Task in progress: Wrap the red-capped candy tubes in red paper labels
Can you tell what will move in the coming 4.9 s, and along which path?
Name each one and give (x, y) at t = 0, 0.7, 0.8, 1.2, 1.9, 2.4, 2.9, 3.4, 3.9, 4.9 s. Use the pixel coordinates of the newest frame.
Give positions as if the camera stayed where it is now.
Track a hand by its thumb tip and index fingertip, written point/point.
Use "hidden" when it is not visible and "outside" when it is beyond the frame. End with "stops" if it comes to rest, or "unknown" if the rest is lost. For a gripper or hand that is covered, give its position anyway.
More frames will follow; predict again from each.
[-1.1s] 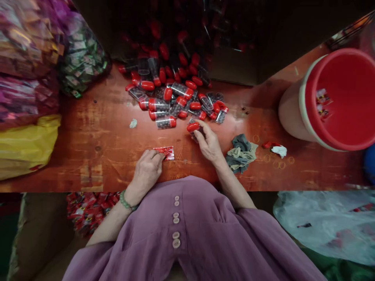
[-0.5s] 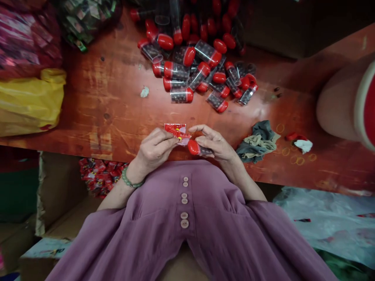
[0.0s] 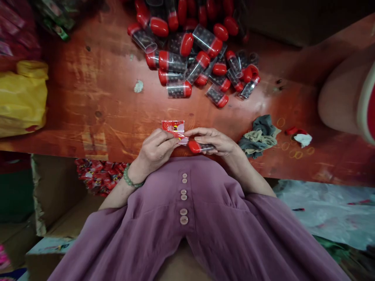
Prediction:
red-capped clear candy tube: (201, 147) (196, 142) (194, 142) (186, 131) (164, 121) (161, 127) (166, 140) (159, 139) (92, 172) hidden
red printed label sleeve: (179, 138) (178, 135) (179, 134) (168, 122) (144, 111) (142, 117) (149, 128) (153, 136) (90, 172) hidden
left hand: (178, 144)/(182, 143) (182, 146)/(189, 142) (182, 146)/(190, 143) (172, 140)/(160, 114) (155, 115)/(156, 117) (159, 124)/(162, 115) (158, 144)/(168, 140) (160, 147)/(165, 147) (104, 174)/(103, 184) (174, 131)/(173, 134)
right hand: (194, 139)/(184, 136) (187, 133)/(184, 135) (185, 132)/(183, 134) (184, 120)/(177, 121) (172, 127)/(166, 116) (170, 134)/(163, 122) (170, 148)/(170, 135) (167, 153)/(171, 139) (164, 154)/(170, 147) (179, 101)/(173, 93)

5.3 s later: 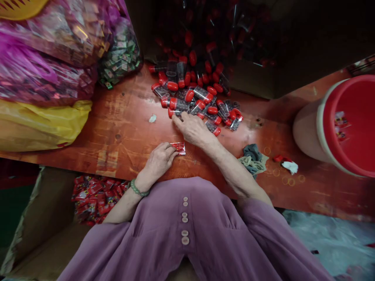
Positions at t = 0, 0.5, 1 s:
red-capped clear candy tube: (180, 122) (208, 131) (211, 146)
right hand: (185, 123)/(174, 117) (207, 135)/(203, 130) (210, 148)/(210, 144)

